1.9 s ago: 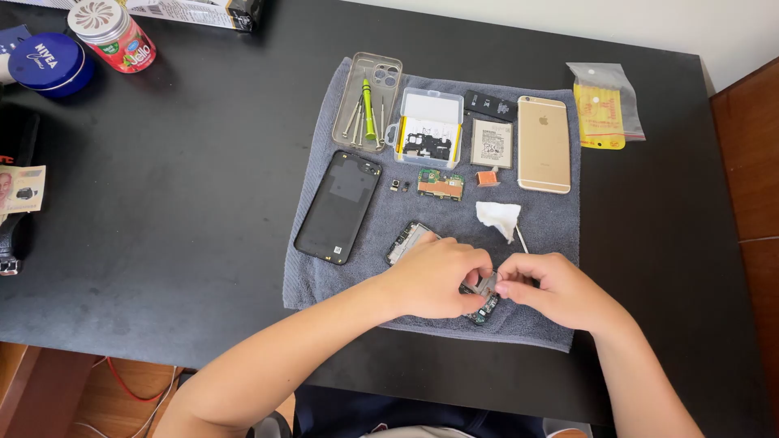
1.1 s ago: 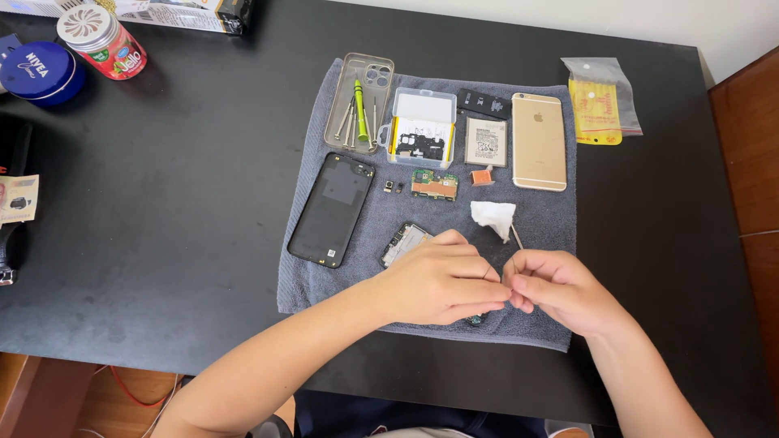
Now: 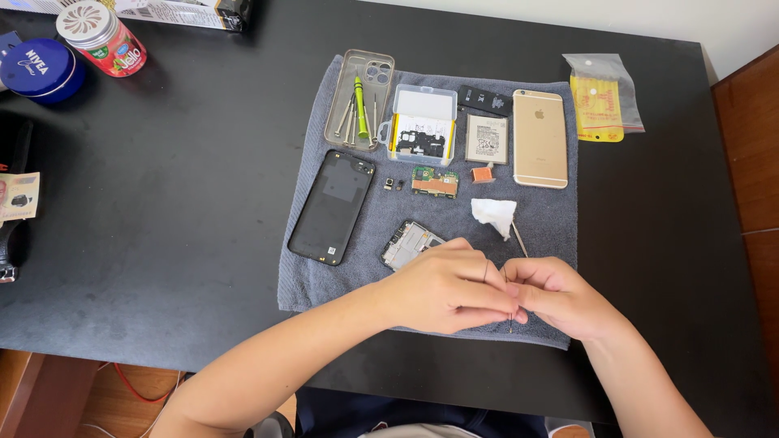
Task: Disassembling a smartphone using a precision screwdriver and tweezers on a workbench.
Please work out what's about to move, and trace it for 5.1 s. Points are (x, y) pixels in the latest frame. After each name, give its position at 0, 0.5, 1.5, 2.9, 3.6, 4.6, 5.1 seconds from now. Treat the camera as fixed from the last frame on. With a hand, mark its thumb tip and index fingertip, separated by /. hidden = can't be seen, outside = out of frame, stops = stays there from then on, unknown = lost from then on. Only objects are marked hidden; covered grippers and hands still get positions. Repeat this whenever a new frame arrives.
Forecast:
thin black antenna cable: (504, 283) (493, 280) (479, 254) (480, 266) (482, 272) (483, 273) (492, 275)
left hand: (508, 310)/(518, 310) (510, 316)/(520, 324) (500, 288)/(492, 299) (476, 240)/(491, 240) (476, 252)/(489, 258) (479, 277)/(464, 273) (482, 288)/(474, 292)
right hand: (507, 288)/(506, 307) (496, 298)/(501, 315) (520, 294)/(515, 290) (504, 301)/(491, 307) (498, 294)/(481, 295) (498, 290)/(487, 274) (501, 285)/(498, 254)

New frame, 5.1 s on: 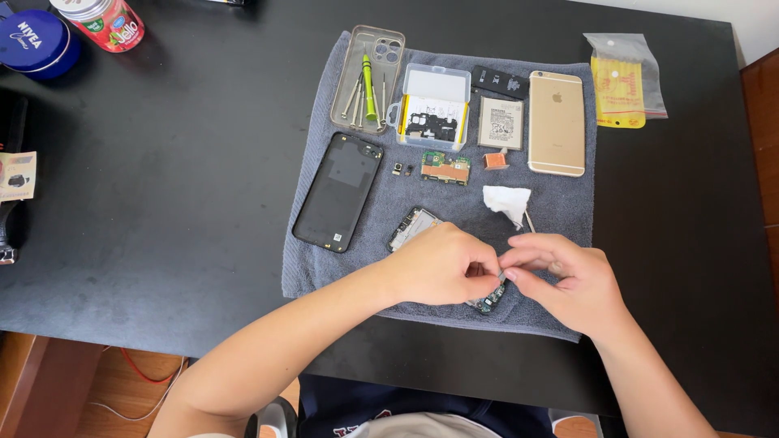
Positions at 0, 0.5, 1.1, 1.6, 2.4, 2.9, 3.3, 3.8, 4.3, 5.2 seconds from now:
thin black antenna cable: (503, 268) (529, 246) (508, 265) (494, 268) (494, 269) (493, 266) (492, 265) (492, 263) (503, 266) (503, 265)
left hand: (492, 280)/(484, 284) (495, 272)/(495, 278) (473, 282)/(473, 277) (471, 292)/(471, 281) (480, 292)/(470, 280) stops
right hand: (511, 277)/(510, 245) (517, 266)/(512, 262) (503, 286)/(501, 292) (499, 294)/(497, 302) (498, 290)/(497, 297) (500, 290)/(496, 295) (500, 290)/(493, 294) (500, 290)/(493, 293) (497, 293)/(495, 291) (499, 293)/(511, 300)

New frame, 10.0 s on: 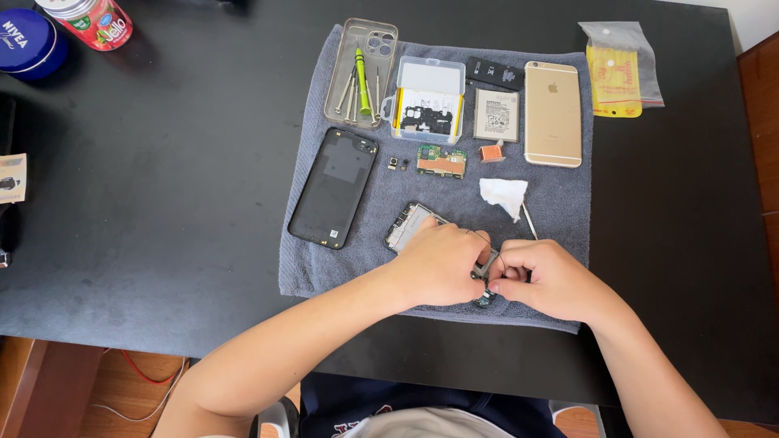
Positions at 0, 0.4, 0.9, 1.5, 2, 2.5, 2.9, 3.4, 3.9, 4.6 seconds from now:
thin black antenna cable: (502, 259) (502, 259) (502, 259) (502, 260) (502, 260) (502, 260) (503, 259) (501, 258) (503, 249) (464, 221)
left hand: (480, 284)/(480, 266) (480, 282)/(480, 267) (481, 283)/(479, 267) (481, 284)/(479, 268) (481, 283)/(479, 267) (481, 286)/(480, 266) (481, 283)/(481, 264) (479, 284)/(479, 268) (493, 265)/(495, 247) (499, 272)/(517, 179)
right hand: (497, 287)/(499, 291) (497, 287)/(499, 291) (497, 286)/(498, 291) (497, 287)/(497, 290) (497, 288)/(496, 290) (498, 289)/(497, 291) (498, 288)/(494, 288) (497, 288)/(497, 289) (507, 273)/(507, 275) (514, 258)/(515, 242)

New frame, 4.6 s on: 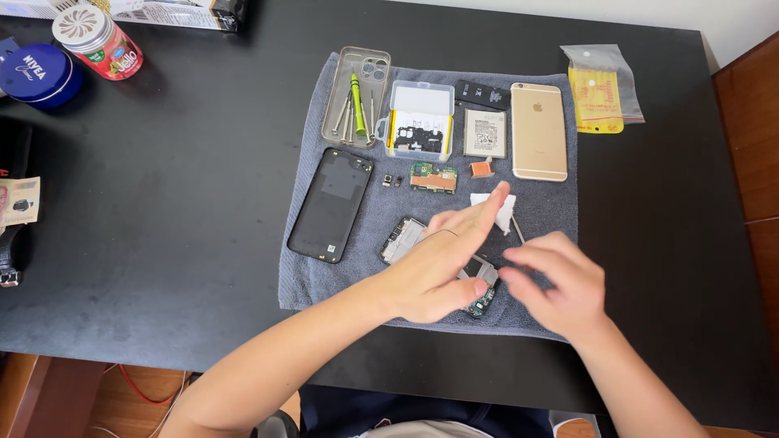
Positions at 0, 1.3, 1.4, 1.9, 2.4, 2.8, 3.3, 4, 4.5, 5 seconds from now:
thin black antenna cable: (453, 232) (496, 274) (492, 272) (486, 250) (481, 251) (465, 245) (467, 256) (456, 250) stops
left hand: (487, 280)/(501, 192) (489, 287)/(526, 241) (488, 287)/(526, 230) (472, 245)/(484, 187) (474, 254)/(478, 201) (446, 211)/(451, 214) (431, 235)/(418, 249) (431, 234)/(427, 239) (414, 242)/(406, 254) (416, 228)/(404, 243)
right hand: (504, 268)/(504, 252) (490, 277)/(481, 280) (493, 273)/(484, 274) (498, 260)/(492, 263) (484, 262)/(480, 261) (486, 269)/(479, 271) (492, 277)/(493, 284) (484, 269)/(477, 268) stops

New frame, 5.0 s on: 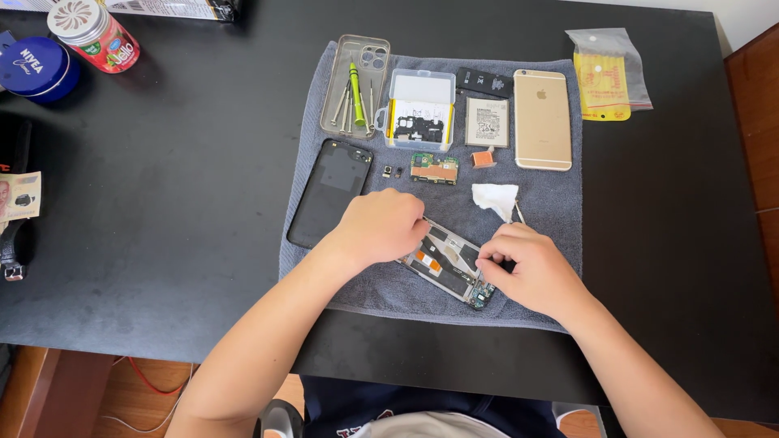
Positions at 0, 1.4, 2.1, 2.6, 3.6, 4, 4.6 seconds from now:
thin black antenna cable: (453, 243) (486, 250) (503, 256) (478, 276) (509, 259) (489, 250) (482, 270)
left hand: (416, 220)/(404, 235) (470, 255)/(457, 259) (486, 294)/(460, 299) (428, 267)/(414, 274) (502, 255)/(517, 255) (476, 243)/(472, 249) (466, 281)/(460, 288)
right hand: (483, 263)/(481, 264) (501, 260)/(502, 271) (492, 278)/(483, 279) (519, 269)/(513, 269) (511, 270)/(508, 265) (504, 254)/(495, 251) (492, 275)/(486, 268)

